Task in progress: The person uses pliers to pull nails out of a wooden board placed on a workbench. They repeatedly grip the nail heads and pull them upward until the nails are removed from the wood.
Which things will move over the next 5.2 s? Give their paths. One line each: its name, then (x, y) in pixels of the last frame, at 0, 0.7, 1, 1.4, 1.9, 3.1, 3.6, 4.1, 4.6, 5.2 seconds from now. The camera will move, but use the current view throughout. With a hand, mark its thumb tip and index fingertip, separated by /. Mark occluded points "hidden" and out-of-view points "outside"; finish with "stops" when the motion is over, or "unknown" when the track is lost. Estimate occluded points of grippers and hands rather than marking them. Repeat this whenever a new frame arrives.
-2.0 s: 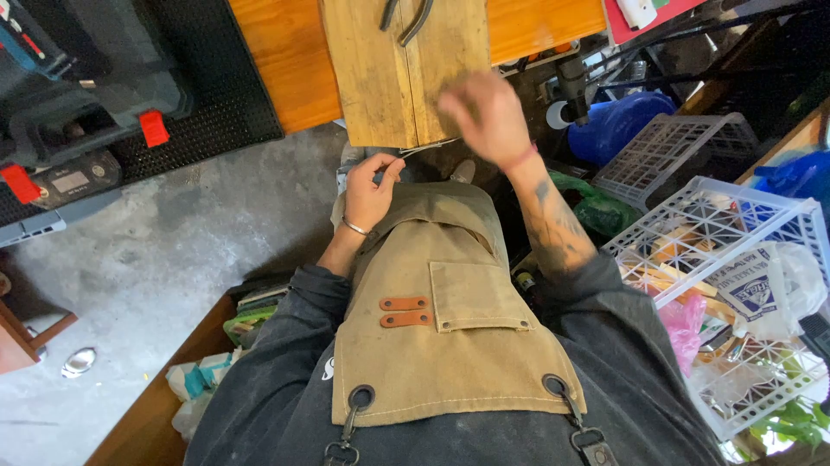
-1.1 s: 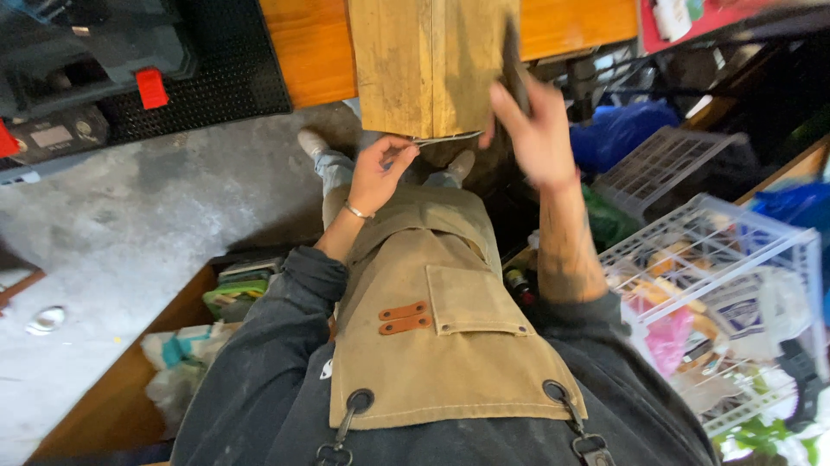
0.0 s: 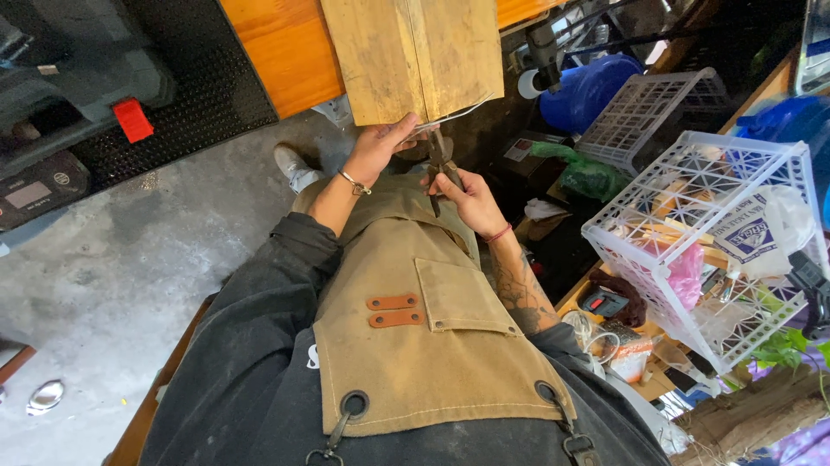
metal pliers: (441, 166) (443, 162) (441, 161) (440, 161) (443, 157) (433, 153) (435, 157) (458, 159) (446, 156) (445, 156)
left hand: (418, 116)/(424, 125) (421, 117)/(424, 118) (422, 117)/(424, 118) (404, 103)/(399, 93) (404, 104)/(384, 84) (426, 111)/(411, 111) (432, 113)/(419, 117) (435, 107)/(428, 111) (439, 107)/(429, 114) (434, 105)/(425, 118)
right hand: (429, 174)/(424, 193) (431, 168)/(439, 183) (429, 166)/(442, 180) (426, 164)/(441, 178) (442, 170)/(454, 158) (437, 174)/(445, 155) (437, 177)/(441, 156) (443, 168)/(446, 167) (436, 168)/(443, 162) (442, 174)/(454, 163)

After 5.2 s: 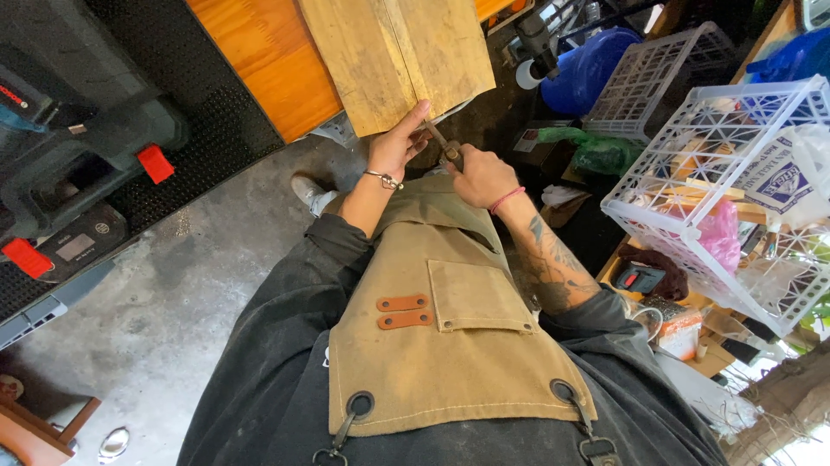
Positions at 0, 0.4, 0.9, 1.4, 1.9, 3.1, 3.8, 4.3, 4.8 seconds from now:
metal pliers: (450, 151) (444, 149) (448, 153) (446, 152) (445, 149) (446, 149) (430, 157) stops
left hand: (431, 102)/(425, 118) (420, 97)/(420, 108) (424, 96)/(425, 104) (433, 98)/(424, 110) (432, 100)/(427, 104) (428, 97)/(422, 101) (410, 111)/(406, 104) (414, 116)/(407, 107) (411, 122)/(398, 101)
right hand: (450, 169)/(461, 157) (447, 169)/(464, 165) (439, 166)/(447, 175) (439, 173)/(451, 178) (451, 178)/(451, 178) (451, 178)/(453, 176) (424, 174)/(433, 171) (432, 184)/(431, 181) (429, 186)/(428, 179)

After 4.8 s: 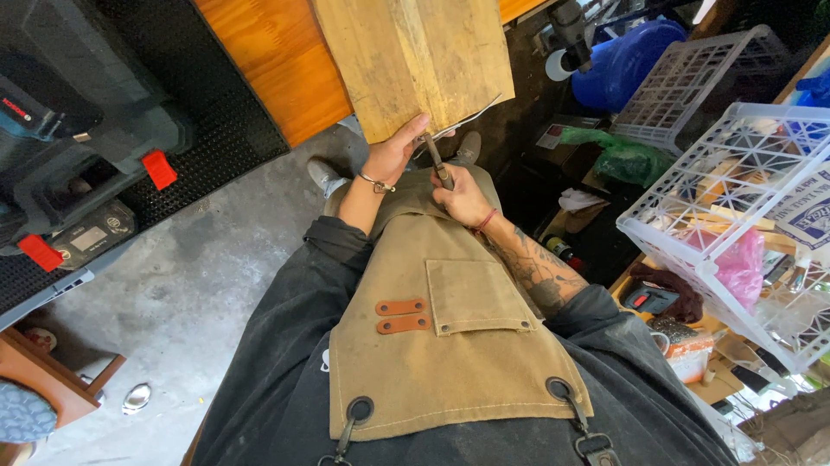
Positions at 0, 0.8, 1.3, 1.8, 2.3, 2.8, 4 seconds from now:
metal pliers: (438, 166) (439, 164) (512, 138) (462, 163) (446, 162) stops
left hand: (424, 125)/(412, 103) (431, 113)/(436, 107) (429, 124)/(441, 127) (429, 120)/(439, 129) (439, 114)/(430, 129) (442, 119)/(429, 131) (451, 119)/(440, 129)
right hand: (437, 194)/(436, 188) (443, 193)/(447, 165) (489, 142)/(479, 140) (451, 175)/(451, 166) (437, 171)/(439, 158) (438, 167)/(441, 164) (441, 166)/(448, 175)

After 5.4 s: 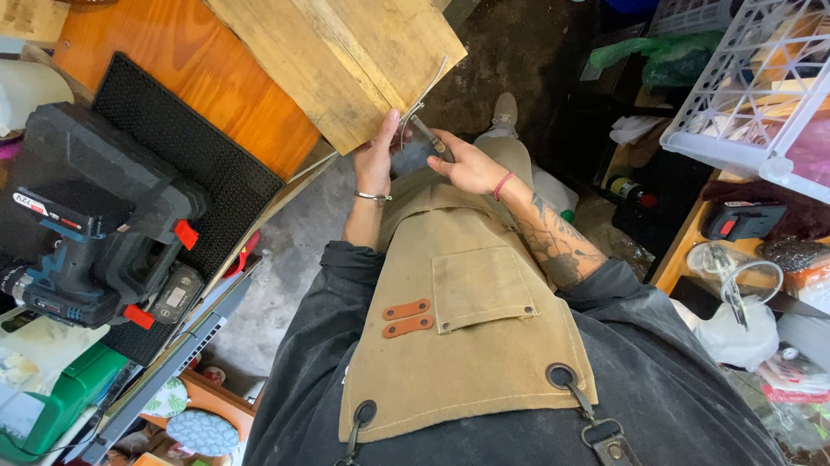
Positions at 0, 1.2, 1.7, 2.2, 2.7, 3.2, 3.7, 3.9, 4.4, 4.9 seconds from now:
metal pliers: (437, 144) (431, 140) (431, 143) (434, 142) (431, 144) (432, 141) (444, 132) (444, 126) (437, 138) (428, 135)
left hand: (396, 105)/(397, 116) (397, 111)/(397, 119) (406, 135)/(405, 129) (405, 134)/(405, 134) (404, 133)/(404, 133) (395, 121)/(400, 128) (387, 121)/(416, 141) (384, 119)/(415, 143) (383, 119)/(411, 150) (381, 119)/(408, 153)
right hand: (425, 158)/(427, 134) (434, 160)/(437, 121) (436, 163)/(436, 121) (440, 163)/(439, 123) (436, 165)/(431, 128) (440, 169)/(429, 125) (453, 157)/(443, 112) (456, 154)/(445, 109) (451, 166)/(438, 122) (441, 162)/(431, 114)

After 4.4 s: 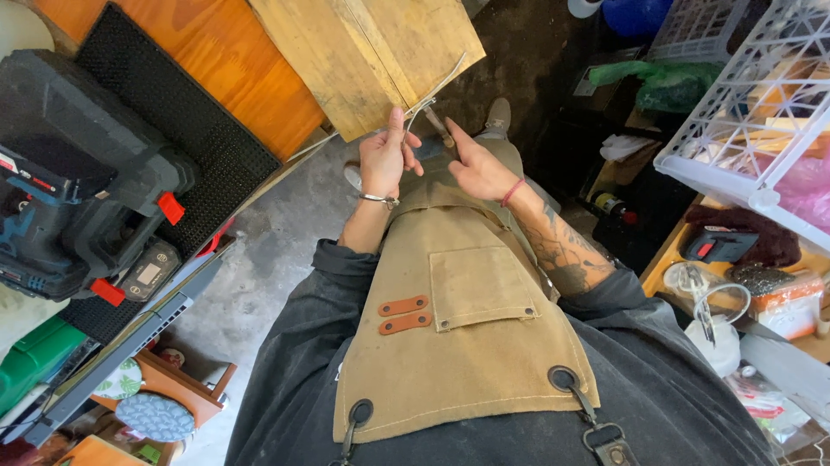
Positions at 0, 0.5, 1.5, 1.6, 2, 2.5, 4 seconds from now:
left hand: (395, 109)/(419, 144) (392, 109)/(415, 146) (400, 110)/(425, 146) (399, 110)/(423, 146) (398, 110)/(422, 148) (397, 109)/(416, 155) (395, 107)/(407, 164)
right hand: (456, 164)/(446, 118) (447, 159)/(441, 110) (427, 137)/(437, 140) (429, 139)/(437, 144) (438, 141)/(445, 145) (444, 138)/(451, 146) (425, 128)/(445, 149)

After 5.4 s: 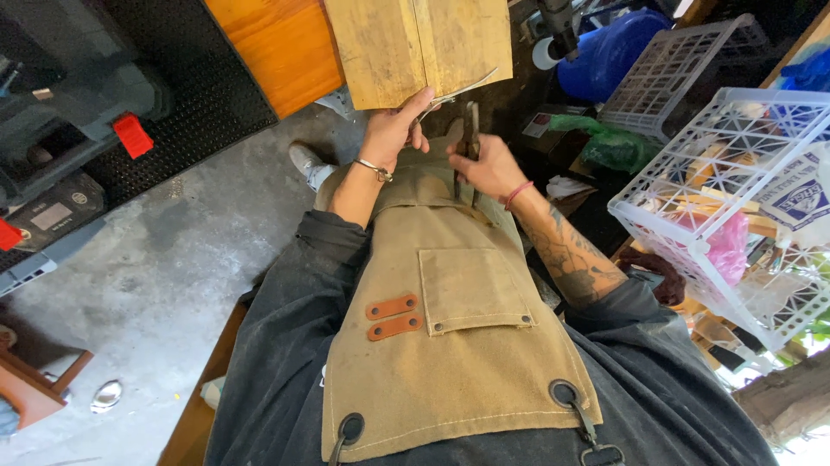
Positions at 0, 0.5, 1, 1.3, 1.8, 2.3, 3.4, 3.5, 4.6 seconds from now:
metal pliers: (469, 145) (450, 142) (450, 137) (442, 134) (438, 138) (432, 140) (440, 137) (441, 137) (450, 150)
bent metal wire: (449, 97) (447, 97) (444, 95) (440, 93) (439, 95) (435, 95) (431, 94) stops
left hand: (435, 89)/(428, 119) (431, 91)/(429, 105) (429, 89)/(424, 101) (428, 87)/(418, 102) (426, 88)/(419, 102) (423, 91)/(415, 106) (418, 89)/(417, 105) (416, 91)/(417, 107) (415, 87)/(405, 93)
right hand: (447, 159)/(448, 163) (445, 154)/(442, 163) (452, 153)/(451, 130) (443, 151)/(453, 125) (432, 153)/(447, 140) (424, 147)/(435, 152) (436, 152)/(438, 154) (437, 148)/(439, 151) (437, 164)/(429, 161)

